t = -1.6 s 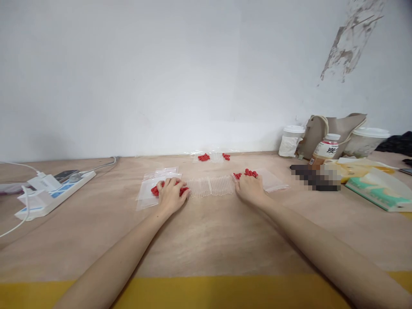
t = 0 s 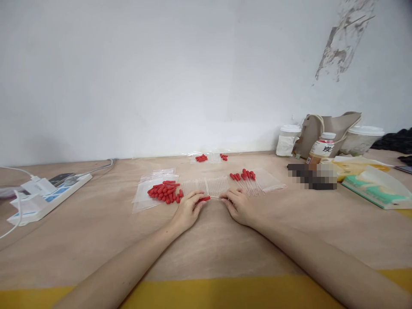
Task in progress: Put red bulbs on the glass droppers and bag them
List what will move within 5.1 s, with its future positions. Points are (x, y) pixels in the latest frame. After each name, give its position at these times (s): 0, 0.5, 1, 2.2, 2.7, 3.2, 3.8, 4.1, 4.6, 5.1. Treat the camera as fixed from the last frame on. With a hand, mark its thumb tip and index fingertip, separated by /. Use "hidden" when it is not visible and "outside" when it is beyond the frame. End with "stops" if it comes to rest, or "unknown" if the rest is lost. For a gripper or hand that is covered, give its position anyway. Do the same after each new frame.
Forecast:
red rubber bulb: (205, 199) (205, 203) (206, 211) (244, 177) hidden hidden hidden hidden hidden hidden
clear glass dropper tube: (217, 198) (215, 203) (217, 209) hidden hidden hidden hidden hidden hidden hidden
red rubber bulb: hidden hidden hidden hidden hidden hidden hidden (183, 189) (206, 210) (206, 205)
clear glass dropper tube: hidden hidden hidden hidden hidden hidden hidden (230, 180) (224, 197) (220, 204)
left hand: (204, 201)/(209, 198) (207, 203)/(210, 205) (210, 211)/(212, 214) (202, 206)/(204, 206) (202, 206)/(204, 206) (188, 200)/(180, 195) (182, 192)/(178, 195) (183, 192)/(182, 193) (206, 212)/(209, 207) (207, 207)/(207, 205)
right hand: (225, 199)/(221, 201) (221, 204)/(215, 205) (221, 207)/(218, 210) (245, 180)/(247, 185) (244, 181)/(248, 187) (232, 182)/(234, 187) (231, 183)/(231, 183) (232, 180)/(233, 183) (232, 201)/(224, 199) (229, 204)/(225, 206)

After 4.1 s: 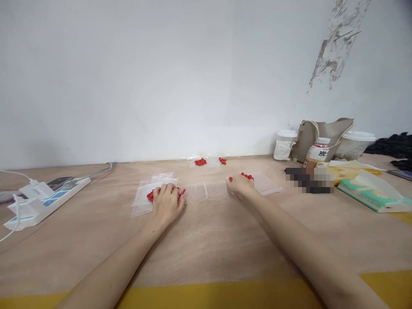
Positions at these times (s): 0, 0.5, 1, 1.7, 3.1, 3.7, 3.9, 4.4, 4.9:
red rubber bulb: (182, 192) (205, 214) (205, 208) (207, 215) (244, 180) hidden hidden hidden hidden
clear glass dropper tube: (229, 184) (223, 201) (219, 208) (218, 213) hidden hidden hidden hidden hidden
left hand: (182, 196)/(182, 197) (206, 215)/(208, 211) (206, 211)/(206, 208) (211, 216)/(212, 219) (207, 214)/(210, 214) (207, 214)/(209, 214) (207, 215)/(210, 215) (182, 201)/(178, 200) (195, 203)/(192, 206)
right hand: (230, 184)/(232, 187) (231, 204)/(223, 203) (228, 208)/(224, 210) (226, 211)/(222, 214) (242, 181)/(244, 188) (236, 182)/(239, 189) (232, 185)/(234, 189) (233, 185)/(234, 187) (239, 195)/(238, 197)

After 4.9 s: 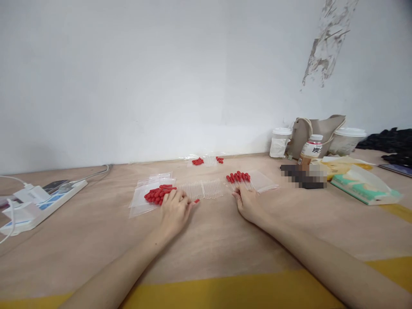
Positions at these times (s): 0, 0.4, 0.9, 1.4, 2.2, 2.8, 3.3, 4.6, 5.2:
red rubber bulb: (196, 202) (200, 210) (202, 206) (206, 213) (204, 216) (237, 179) hidden hidden hidden
clear glass dropper tube: (234, 193) (225, 196) (216, 205) (216, 211) (215, 215) (243, 185) hidden hidden hidden
clear glass dropper tube: hidden hidden hidden hidden hidden hidden hidden (222, 176) (219, 199)
left hand: (192, 202)/(189, 205) (204, 211)/(204, 210) (204, 207)/(204, 207) (208, 213)/(210, 217) (210, 217)/(210, 219) (202, 213)/(204, 209) (205, 215)/(204, 216) (181, 194)/(182, 191) (176, 189)/(177, 188)
right hand: (235, 193)/(234, 195) (232, 198)/(226, 198) (224, 206)/(221, 210) (221, 209)/(219, 213) (219, 213)/(221, 219) (242, 186)/(242, 193) (238, 181)/(242, 189) (225, 180)/(227, 182) (229, 202)/(222, 198)

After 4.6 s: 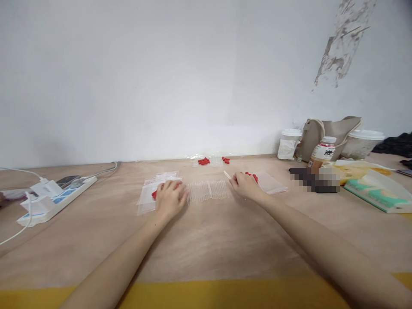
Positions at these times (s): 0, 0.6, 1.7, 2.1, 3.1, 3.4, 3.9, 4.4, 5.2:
red rubber bulb: hidden (176, 188) (211, 206) (214, 214) (212, 214) (224, 192) (241, 180) hidden hidden
clear glass dropper tube: (229, 177) (226, 200) (221, 205) (223, 211) (222, 212) (233, 199) hidden hidden hidden
left hand: (188, 193)/(188, 190) (183, 188)/(184, 187) (212, 208)/(215, 209) (215, 213)/(217, 217) (216, 214)/(217, 217) (211, 214)/(215, 203) (211, 215)/(217, 208) (211, 215)/(217, 208) (185, 194)/(181, 196)
right hand: (233, 181)/(234, 183) (236, 203)/(229, 199) (230, 207)/(223, 205) (230, 209)/(221, 209) (224, 212)/(224, 216) (237, 199)/(240, 205) (240, 181)/(243, 187) (237, 180)/(241, 186) (228, 185)/(230, 189)

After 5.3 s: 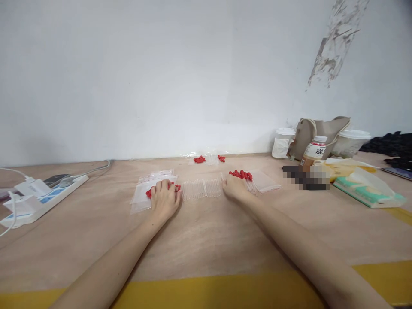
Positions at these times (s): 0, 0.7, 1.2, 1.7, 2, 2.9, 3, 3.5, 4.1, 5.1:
red rubber bulb: (170, 185) (204, 207) (203, 203) (207, 209) (205, 210) (236, 177) (235, 177) hidden hidden hidden
clear glass dropper tube: (223, 179) (216, 204) (215, 203) (217, 208) (215, 209) (241, 183) (240, 182) hidden hidden hidden
left hand: (180, 190)/(177, 192) (207, 207)/(209, 205) (205, 204)/(207, 202) (209, 209)/(211, 211) (209, 210)/(210, 213) (211, 217)/(216, 213) (212, 219)/(218, 213) unknown
right hand: (225, 181)/(227, 185) (226, 205)/(220, 204) (224, 203)/(220, 205) (224, 205)/(219, 207) (222, 208)/(219, 210) (240, 178)/(242, 186) (239, 177)/(241, 185) (233, 179)/(238, 185) (230, 183)/(230, 184) (231, 195)/(226, 192)

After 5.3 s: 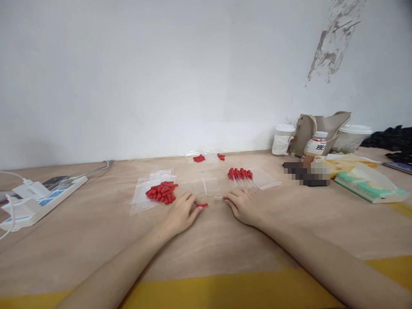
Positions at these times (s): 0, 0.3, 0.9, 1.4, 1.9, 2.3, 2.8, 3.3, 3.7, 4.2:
red rubber bulb: (202, 205) (206, 205) (206, 203) (206, 210) (205, 214) (202, 206) (236, 177) hidden hidden hidden
clear glass dropper tube: (220, 198) (217, 203) (217, 202) (216, 208) (213, 213) (211, 206) (242, 183) hidden hidden hidden
left hand: (199, 204)/(198, 204) (206, 207)/(210, 206) (208, 206)/(211, 205) (210, 211)/(210, 213) (207, 216)/(207, 216) (206, 209)/(206, 207) (202, 211)/(206, 209) stops
right hand: (228, 200)/(223, 200) (225, 204)/(222, 205) (223, 204)/(218, 205) (224, 206)/(219, 209) (218, 212)/(218, 218) (218, 208)/(214, 210) (241, 186)/(241, 191) (246, 179)/(247, 183) (234, 179)/(238, 182) (230, 180)/(233, 186)

